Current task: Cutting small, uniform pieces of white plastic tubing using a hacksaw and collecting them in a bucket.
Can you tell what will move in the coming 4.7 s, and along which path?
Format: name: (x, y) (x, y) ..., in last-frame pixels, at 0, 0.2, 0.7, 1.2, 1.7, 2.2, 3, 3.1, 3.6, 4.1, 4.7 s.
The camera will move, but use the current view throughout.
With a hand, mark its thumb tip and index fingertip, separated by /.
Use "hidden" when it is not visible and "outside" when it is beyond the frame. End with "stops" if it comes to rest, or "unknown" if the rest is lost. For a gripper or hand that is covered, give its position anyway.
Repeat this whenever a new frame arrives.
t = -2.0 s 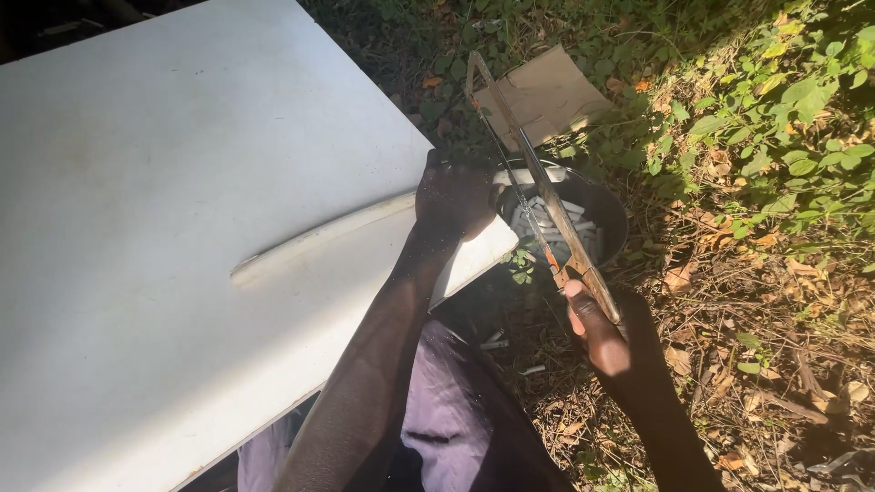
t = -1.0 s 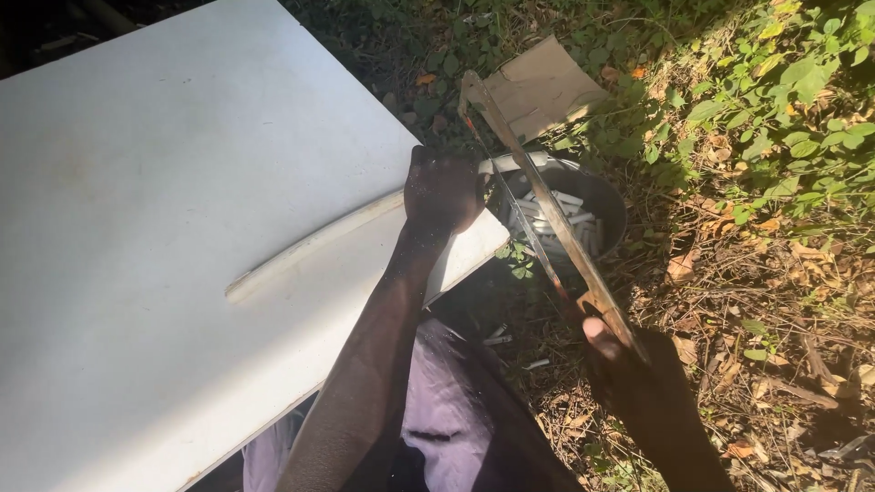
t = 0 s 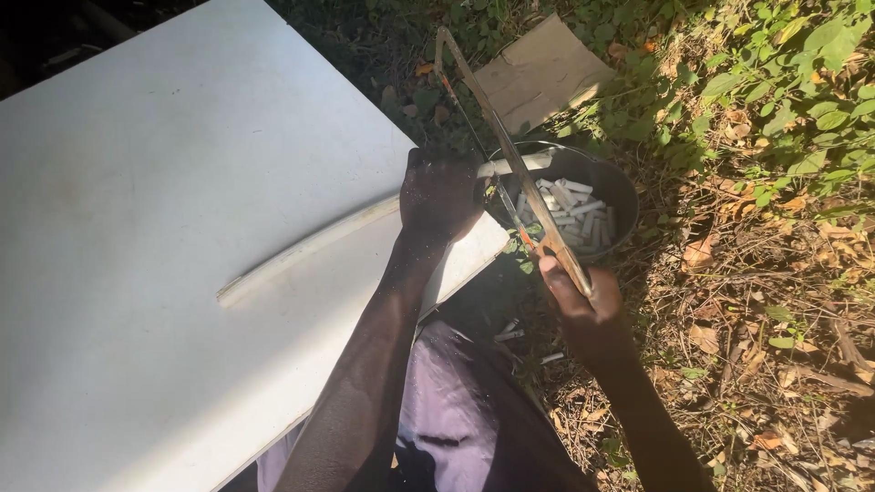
hacksaw: (517, 167) (514, 156) (513, 161) (515, 190) (522, 214) (520, 211) (516, 141) (501, 138) (502, 165) (514, 157) (530, 215)
left hand: (481, 177)/(468, 173) (480, 176)/(464, 175) (483, 173)/(469, 170) (488, 166)/(471, 169) (492, 166)/(468, 171) (490, 162)/(468, 168) (484, 174)/(472, 171) (483, 174)/(470, 173) (479, 178)/(469, 177) (481, 176)/(474, 168) (479, 175)/(476, 156)
right hand: (559, 295)/(562, 295) (542, 291)/(558, 315) (543, 284)/(541, 269) (540, 297)/(547, 334) (539, 304)/(541, 346) (535, 325)/(523, 353) (529, 261)/(528, 310) (525, 258)/(525, 308) (525, 269)/(517, 302) (533, 268)/(529, 299) (549, 318)/(543, 355)

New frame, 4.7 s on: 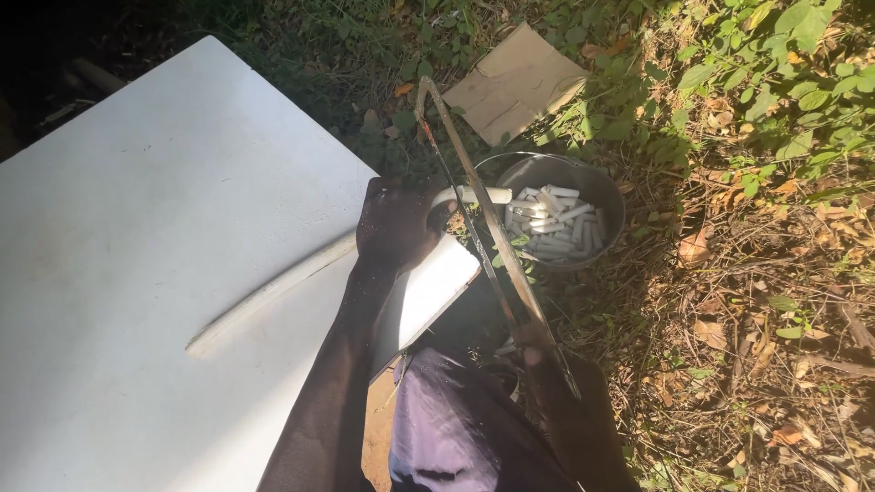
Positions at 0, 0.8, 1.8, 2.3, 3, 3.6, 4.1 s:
hacksaw: (500, 243) (511, 198) (329, 207) (338, 206) (338, 206) (338, 206) (340, 213)
long white plastic tube: (343, 246) (341, 252) (207, 302) (272, 242) (258, 276) (264, 286) (250, 295)
short white tube piece: hidden (486, 215) (372, 191) (479, 230) (576, 417) hidden hidden
left hand: (450, 205)/(446, 186) (448, 211)/(449, 195) (346, 221)/(337, 221) (433, 240)/(435, 226) (394, 225)/(403, 207) (382, 229)/(383, 195) (337, 234)/(344, 205)
right hand: (528, 347)/(528, 385) (536, 287)/(550, 340) (391, 263)/(405, 259) (463, 240)/(461, 227) (582, 367)/(571, 381) (569, 320)/(565, 313) (416, 326)/(396, 295)

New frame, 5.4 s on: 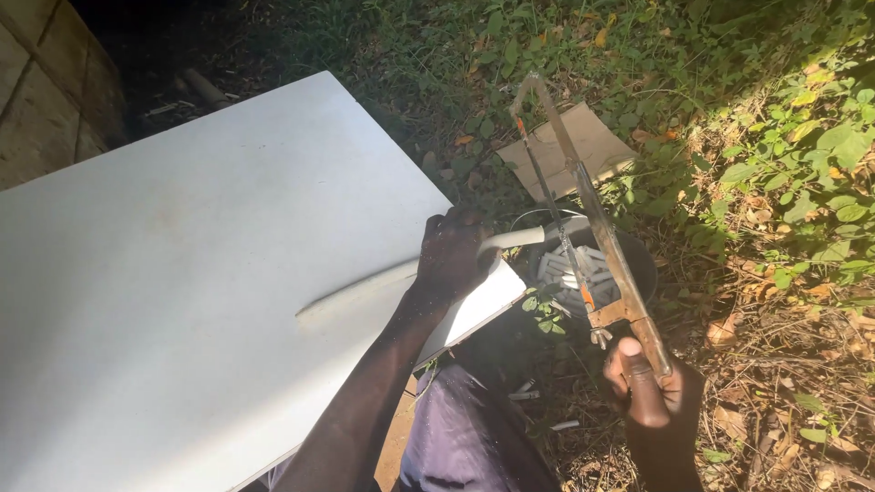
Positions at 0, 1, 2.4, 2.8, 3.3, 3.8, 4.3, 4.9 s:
hacksaw: (602, 239) (541, 245) (548, 265) (515, 197) (543, 247) (560, 270) (560, 278) (563, 278)
long white plastic tube: (414, 268) (432, 252) (434, 252) (435, 250) (439, 252) (443, 245) (444, 256) (446, 249)
left hand: (495, 249)/(487, 240) (504, 232)/(495, 224) (503, 231)/(493, 231) (501, 230)/(493, 224) (505, 230)/(495, 230) (509, 230)/(503, 227) stops
right hand: (621, 350)/(616, 388) (581, 352)/(582, 391) (587, 373)/(603, 432) (547, 283)/(547, 334) (577, 349)/(589, 392) (596, 378)/(608, 434) (596, 375)/(610, 440) (602, 388)/(623, 454)

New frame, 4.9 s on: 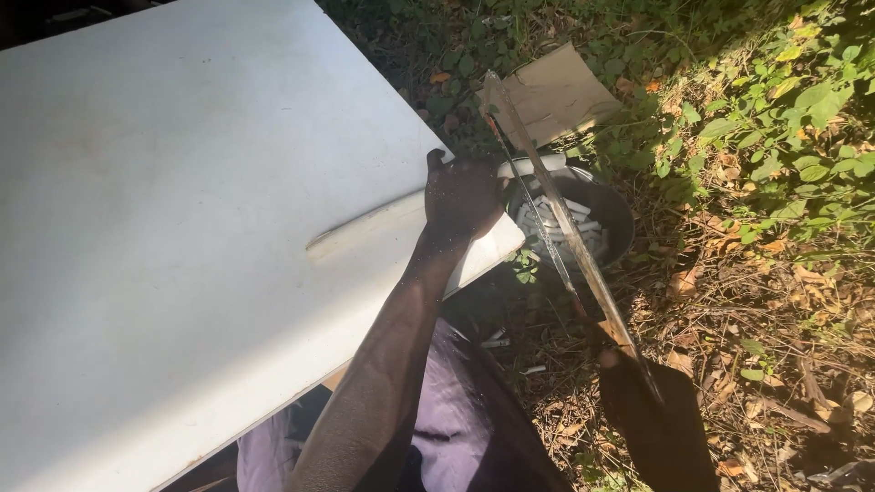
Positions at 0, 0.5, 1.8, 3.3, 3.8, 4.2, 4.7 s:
hacksaw: (570, 235) (556, 211) (530, 171) (519, 206) (526, 240) (550, 168) (536, 162)
long white plastic tube: (433, 200) (430, 200) (423, 201) (412, 205) (416, 208) (406, 207) (403, 206)
left hand: (509, 179)/(499, 178) (500, 178)/(486, 185) (499, 184)/(485, 187) (491, 185)/(482, 189) (494, 180)/(474, 191) (496, 191)/(475, 189) (490, 189)/(474, 182)
right hand: (604, 349)/(618, 413) (587, 332)/(610, 366) (559, 297)/(574, 285) (531, 317)/(524, 336) (533, 354)/(521, 366) (546, 283)/(537, 325) (536, 270)/(534, 314)

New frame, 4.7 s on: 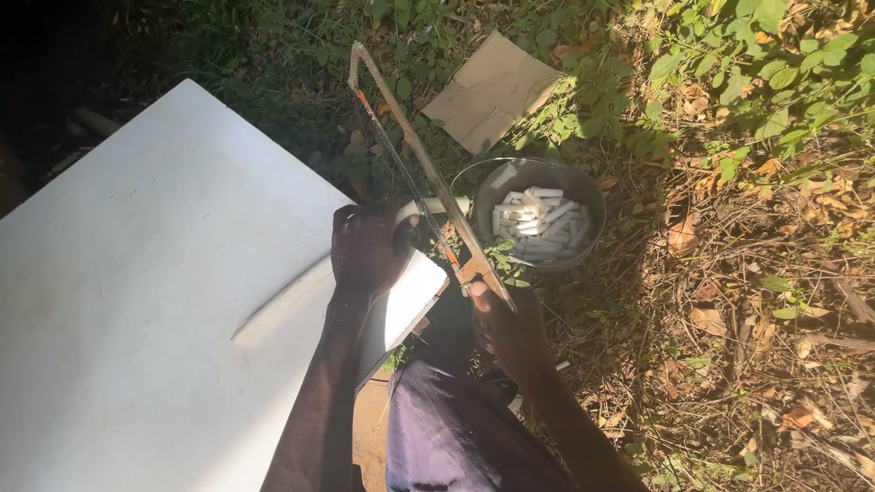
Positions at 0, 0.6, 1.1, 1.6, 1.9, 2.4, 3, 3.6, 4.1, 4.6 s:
hacksaw: (435, 183) (433, 197) (454, 202) (494, 195) (366, 221) (271, 238) (296, 237) (296, 237) (296, 237) (272, 244)
long white plastic tube: (339, 260) (331, 263) (324, 268) (306, 265) (217, 268) (198, 309) (236, 266) (273, 288) (274, 290) (282, 274)
short white tube piece: hidden hidden hidden (409, 206) (284, 165) (292, 216) (420, 238) (570, 279) hidden hidden
left hand: (417, 215)/(404, 212) (410, 218)/(412, 215) (409, 216)/(408, 213) (390, 208)/(388, 193) (288, 192)/(276, 179) (291, 258)/(289, 238) (379, 251)/(382, 240) (342, 258)/(361, 223) (346, 265)/(354, 231) (308, 271)/(307, 249)
right hand: (475, 286)/(486, 329) (476, 299)/(499, 337) (499, 313)/(520, 355) (538, 310)/(556, 347) (410, 303)/(442, 300) (342, 281)/(345, 244) (425, 251)/(430, 244) (576, 272)/(568, 273) (542, 286)/(535, 278) (362, 325)/(351, 310)

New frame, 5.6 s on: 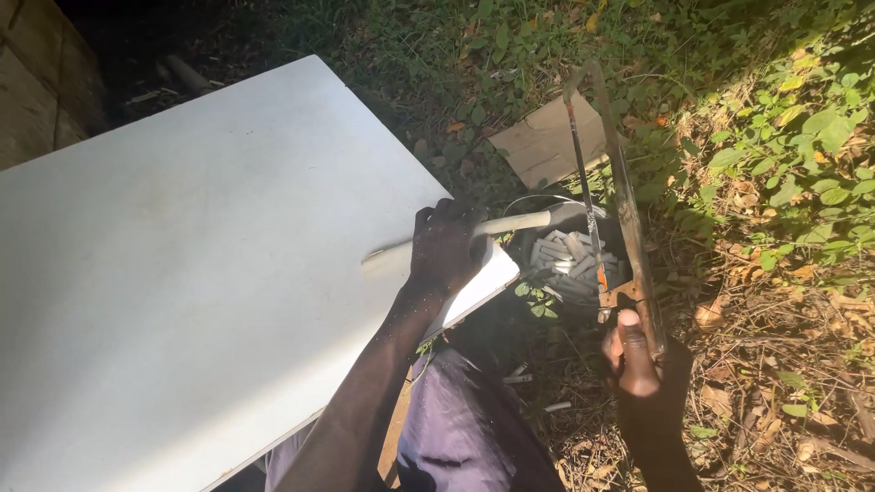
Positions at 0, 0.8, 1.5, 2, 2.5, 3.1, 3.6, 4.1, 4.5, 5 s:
hacksaw: (621, 219) (513, 233) (516, 227) (514, 227) (521, 228) (517, 212) (502, 197) (503, 188) (539, 247) (516, 202)
left hand: (479, 239)/(481, 219) (491, 228)/(479, 228) (492, 225)/(488, 218) (491, 223)/(481, 219) (491, 221)/(482, 221) (492, 218)/(482, 214) (491, 218)/(480, 216) (496, 219)/(487, 220) (499, 217)/(487, 217) (503, 219)/(491, 210)
right hand: (624, 341)/(623, 349) (550, 340)/(545, 368) (548, 328)/(555, 339) (544, 324)/(558, 374) (553, 326)/(557, 353) (546, 302)/(548, 333) (557, 297)/(557, 335) (535, 288)/(542, 303) (589, 369)/(579, 372) (547, 302)/(563, 302)

